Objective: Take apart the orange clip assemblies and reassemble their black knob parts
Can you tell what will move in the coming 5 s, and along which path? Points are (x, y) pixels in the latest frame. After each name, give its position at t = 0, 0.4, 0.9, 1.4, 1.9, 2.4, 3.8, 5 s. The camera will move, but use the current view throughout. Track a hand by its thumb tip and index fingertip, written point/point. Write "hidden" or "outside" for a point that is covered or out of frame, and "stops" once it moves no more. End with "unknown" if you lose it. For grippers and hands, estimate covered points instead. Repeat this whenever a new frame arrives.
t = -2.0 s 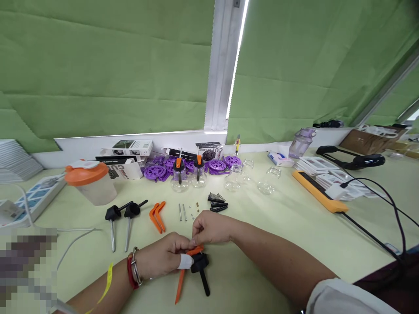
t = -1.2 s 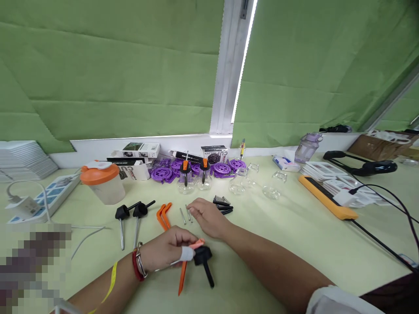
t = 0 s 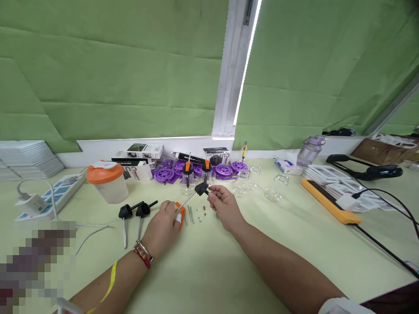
black sprayer head with metal spout: (202, 188) (171, 202) (151, 204) stops
black sprayer head with metal spout: (207, 167) (207, 167) (207, 167) (208, 164) (209, 160) (195, 239) (181, 239) (179, 236)
orange lever: (208, 163) (208, 163) (208, 163) (208, 160) (208, 157) (187, 240) (197, 236) (193, 235)
clear plastic bottle: (207, 178) (207, 178) (207, 178) (210, 203) (215, 239) (222, 292) (186, 281) (182, 281)
black pump tube: hidden hidden hidden hidden hidden (217, 287) (187, 279) (182, 278)
left hand: (174, 217)/(178, 212) (201, 268)/(194, 273) (201, 271)/(197, 276) (203, 265)/(195, 273) (197, 253)/(200, 238) (203, 243)/(200, 225) (190, 229)/(192, 230) (186, 226)/(190, 228)
right hand: (210, 193)/(210, 189) (182, 192)/(182, 196) (159, 199)/(159, 201) (189, 171)/(192, 161) (200, 166)/(210, 160) (196, 261)/(200, 250) (211, 212)/(213, 225) (211, 219)/(212, 219)

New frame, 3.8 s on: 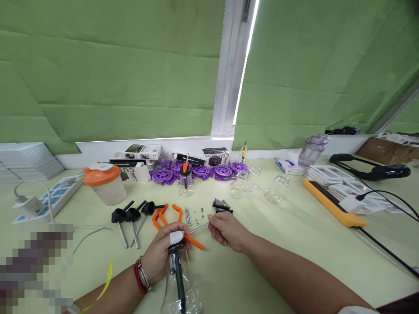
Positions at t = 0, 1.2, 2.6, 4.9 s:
black sprayer head with metal spout: (176, 243) (173, 241) (169, 234) (172, 233)
orange lever: (192, 241) (188, 239) (181, 220) (177, 212)
clear plastic bottle: (180, 288) (175, 288) (199, 247) (269, 203)
black pump tube: (181, 286) (175, 285) (195, 244) (203, 231)
left hand: (185, 233)/(187, 234) (181, 230)/(185, 232) (177, 228)/(179, 225) (171, 222)/(176, 228)
right hand: (208, 215)/(210, 228) (207, 222)/(209, 222) (203, 253)/(202, 231) (259, 217)/(270, 197)

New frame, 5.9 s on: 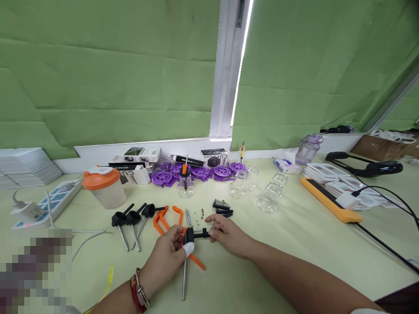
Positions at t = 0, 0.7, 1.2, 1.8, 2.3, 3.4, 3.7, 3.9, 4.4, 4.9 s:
black sprayer head with metal spout: (189, 236) (189, 237) (189, 237) (188, 236) (186, 237) (191, 250) (201, 247) (208, 245) stops
orange lever: (196, 260) (200, 260) (200, 258) (199, 257) (196, 261) (201, 279) (207, 278) (211, 278) (207, 281) (206, 282)
black pump tube: (206, 233) (206, 233) (206, 231) (206, 231) (211, 230) (221, 222) (219, 226) (217, 230) (222, 225) (220, 224)
small metal spring: hidden hidden hidden hidden hidden (216, 227) (212, 231) (211, 234) (213, 231) (212, 235)
left hand: (196, 241)/(192, 237) (195, 244)/(190, 251) (195, 242)/(192, 248) (195, 241)/(188, 249) (195, 243)/(189, 233) (199, 255)/(198, 235) (215, 272)/(214, 250) (215, 268)/(215, 247) (214, 267)/(214, 250) (214, 263)/(215, 248)
right hand: (210, 231)/(206, 224) (209, 236)/(203, 223) (207, 234)/(205, 230) (207, 234)/(204, 227) (209, 235)/(207, 231) (223, 223)/(223, 225) (219, 227)/(219, 229) (217, 229)/(217, 230) (222, 227)/(220, 227) (221, 226)/(221, 227)

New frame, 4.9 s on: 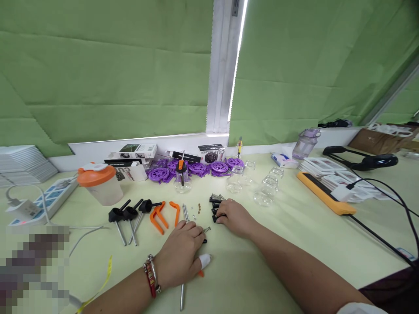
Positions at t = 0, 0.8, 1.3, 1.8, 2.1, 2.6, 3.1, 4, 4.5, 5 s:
black sprayer head with metal spout: (204, 241) (202, 240) (203, 240) (203, 241) (202, 242) (203, 255) (202, 251) (185, 232) (194, 249) (198, 273)
orange lever: (201, 274) (196, 275) (195, 276) (196, 276) (195, 277) (195, 290) (193, 285) (179, 257) (178, 272) (182, 275)
small metal spring: (208, 229) (207, 200) (213, 197) (213, 197) (220, 197) stops
thin metal pin: hidden hidden hidden hidden hidden hidden hidden (193, 233) (193, 237) (187, 209)
left hand: (209, 256)/(211, 241) (201, 257)/(208, 237) (202, 257)/(208, 240) (202, 258)/(208, 240) (201, 260)/(207, 241) (196, 269)/(206, 253) (198, 264)/(206, 249) (189, 241)/(187, 229) (192, 264)/(196, 256) (186, 285)/(195, 277)
right hand: (217, 220)/(217, 221) (211, 202)/(206, 199) (213, 193)/(209, 188) (215, 192)/(212, 187) (224, 192)/(220, 189) (198, 218)/(193, 220) (202, 221)/(199, 225) (195, 240)/(202, 245) (191, 232)/(199, 239) (192, 213)/(189, 215)

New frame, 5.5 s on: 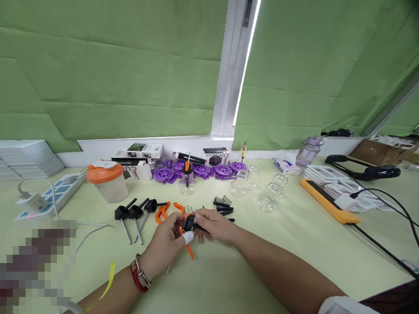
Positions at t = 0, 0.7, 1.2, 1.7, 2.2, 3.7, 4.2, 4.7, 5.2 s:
black sprayer head with metal spout: (190, 222) (201, 202) (169, 195) hidden hidden (108, 215) stops
orange lever: (187, 244) (177, 211) (172, 216) stops
black sprayer head with orange lever: (187, 168) (187, 168) (187, 168) (187, 168) (187, 169) (174, 224) stops
clear plastic bottle: (187, 186) (187, 186) (187, 186) (187, 186) (187, 185) (170, 276) (171, 274) stops
left hand: (194, 233)/(190, 225) (176, 210)/(176, 207) (164, 209)/(163, 187) (124, 212)/(127, 209) (131, 213)/(132, 206) (176, 226)/(182, 218) stops
right hand: (194, 219)/(189, 222) (207, 205)/(204, 197) (197, 216)/(195, 200) (194, 214)/(192, 202) (182, 185)/(190, 174) (208, 212)/(203, 217) (209, 208)/(208, 214) stops

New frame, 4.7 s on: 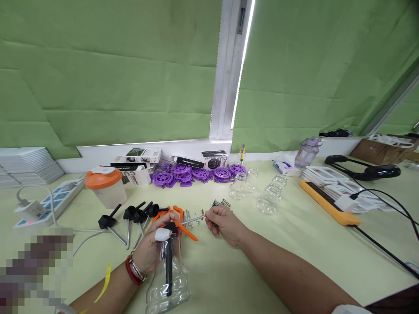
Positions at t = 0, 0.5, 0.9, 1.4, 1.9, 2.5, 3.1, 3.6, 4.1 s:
black sprayer head with orange lever: (171, 229) (170, 227) (171, 226) (170, 221) (169, 218) (170, 224) (164, 217) (175, 229) (170, 205)
clear plastic bottle: (168, 279) (167, 278) (167, 276) (166, 267) (165, 262) (165, 271) (193, 234) (201, 238) (193, 207)
left hand: (171, 233)/(180, 219) (171, 233)/(180, 221) (171, 232)/(178, 222) (172, 228)/(178, 220) (169, 227)/(175, 218) (171, 234)/(178, 222) (172, 218)/(169, 210) (184, 223)/(183, 230) (174, 195)/(170, 206)
right hand: (207, 210)/(208, 221) (206, 211)/(206, 221) (206, 211)/(207, 219) (207, 216)/(210, 221) (212, 239)/(210, 240) (210, 229)/(210, 236) (206, 213)/(198, 228) (212, 235)/(209, 226) (206, 210)/(202, 195)

